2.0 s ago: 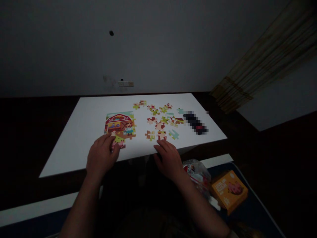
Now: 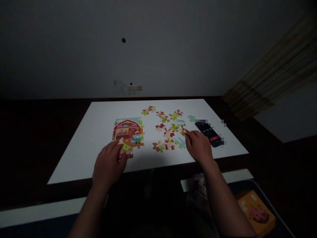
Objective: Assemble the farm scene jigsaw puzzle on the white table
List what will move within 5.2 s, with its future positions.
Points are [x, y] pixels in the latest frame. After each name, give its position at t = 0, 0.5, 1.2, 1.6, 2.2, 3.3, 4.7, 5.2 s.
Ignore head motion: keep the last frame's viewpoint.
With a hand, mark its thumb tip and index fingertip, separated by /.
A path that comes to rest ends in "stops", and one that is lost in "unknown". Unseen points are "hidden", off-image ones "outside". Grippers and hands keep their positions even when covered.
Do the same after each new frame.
brown and green path puzzle piece: [185, 132] [189, 135] [190, 140] [193, 142] [195, 140] [199, 138] [143, 151] [137, 150]
left hand: [125, 154]/[126, 145] [124, 153]/[126, 145] [124, 153]/[125, 146] [122, 155]/[125, 147] [125, 155]/[126, 146] [128, 152]/[125, 145] [123, 157]/[123, 148] [120, 159]/[121, 150]
right hand: [189, 137]/[186, 133] [197, 138]/[195, 130] [190, 142]/[191, 139] [197, 142]/[197, 138] [195, 143]/[195, 134] [204, 138]/[204, 131] [146, 155]/[145, 149] [138, 155]/[136, 148]

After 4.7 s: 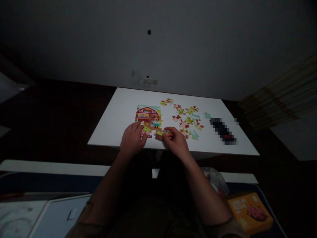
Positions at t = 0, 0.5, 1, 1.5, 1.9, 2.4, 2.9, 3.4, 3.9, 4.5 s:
green and brown fence-end puzzle piece: [174, 132] [174, 132] [174, 132] [174, 132] [174, 132] [174, 132] [174, 132] [174, 131] [163, 134] [165, 135]
left hand: [146, 133]/[146, 127] [144, 134]/[145, 128] [145, 134]/[145, 127] [149, 135]/[152, 129] [156, 134]/[157, 123] [157, 132]/[159, 122] [157, 132]/[158, 122] [156, 133]/[157, 124] stops
right hand: [166, 135]/[164, 131] [158, 134]/[156, 129] [156, 140]/[155, 136] [173, 143]/[171, 138] [197, 132]/[195, 128] [199, 133]/[195, 128] [187, 136]/[183, 127] [175, 136]/[172, 132] [168, 133]/[167, 131] [181, 133]/[177, 129]

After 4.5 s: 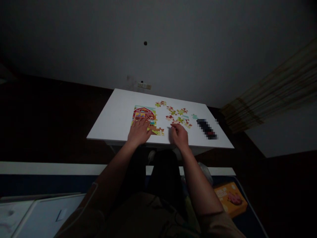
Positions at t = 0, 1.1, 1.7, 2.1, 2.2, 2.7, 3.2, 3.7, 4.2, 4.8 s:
picket fence puzzle piece: [188, 124] [188, 124] [188, 124] [188, 124] [187, 124] [175, 130] [167, 131] stops
left hand: [151, 130]/[152, 121] [153, 128]/[153, 120] [153, 128]/[154, 120] [153, 128]/[154, 120] [153, 128]/[154, 120] [152, 128]/[153, 120] [151, 129]/[152, 121] [151, 129]/[152, 121] [153, 131]/[155, 125] [193, 178]/[195, 167]
right hand: [174, 128]/[170, 125] [179, 133]/[179, 126] [192, 133]/[191, 127] [192, 126]/[192, 123] [190, 125]/[192, 123] [181, 128]/[179, 126] [172, 130]/[169, 128] [168, 131]/[167, 130] [202, 123]/[198, 124] [212, 124]/[210, 126]

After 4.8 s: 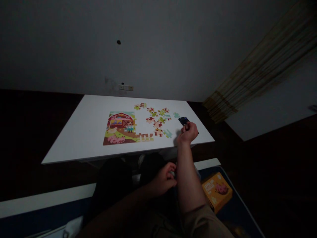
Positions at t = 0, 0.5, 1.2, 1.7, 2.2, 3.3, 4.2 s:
fence corner puzzle piece: [143, 105] [143, 105] [143, 105] [143, 107] [146, 137] stops
left hand: [176, 185]/[178, 172] [172, 177]/[175, 161] [139, 146]/[145, 138] [130, 148]/[136, 139] [130, 149]/[133, 140] [148, 157]/[154, 145] [151, 157]/[155, 144]
right hand: [190, 124]/[188, 126] [185, 118]/[183, 120] [153, 108]/[151, 105] [143, 107]/[143, 106] [146, 134]/[146, 131] [172, 129]/[169, 128] [166, 132]/[165, 128]

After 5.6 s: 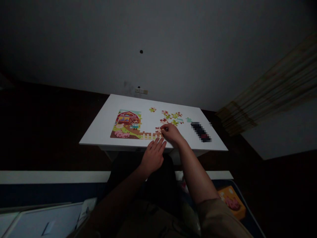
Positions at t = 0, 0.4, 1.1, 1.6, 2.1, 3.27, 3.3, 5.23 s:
pale blue and white puzzle piece: [180, 120] [180, 120] [180, 120] [180, 120] [179, 120] [173, 120] [172, 120] [162, 124]
right hand: [163, 130]/[161, 129] [170, 127]/[167, 125] [184, 130]/[181, 129] [181, 129]/[179, 127] [179, 123]/[179, 120] [176, 120]/[178, 121] [174, 120]/[177, 121] [189, 119]/[189, 116]

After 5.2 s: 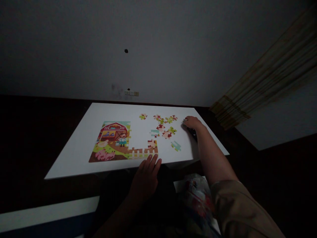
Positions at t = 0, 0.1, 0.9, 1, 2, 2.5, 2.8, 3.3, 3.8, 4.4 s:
teal sky puzzle piece: [184, 121] [181, 122] [159, 127] [153, 133] [151, 136] [147, 133] [141, 128] [132, 125] [133, 122] [143, 130]

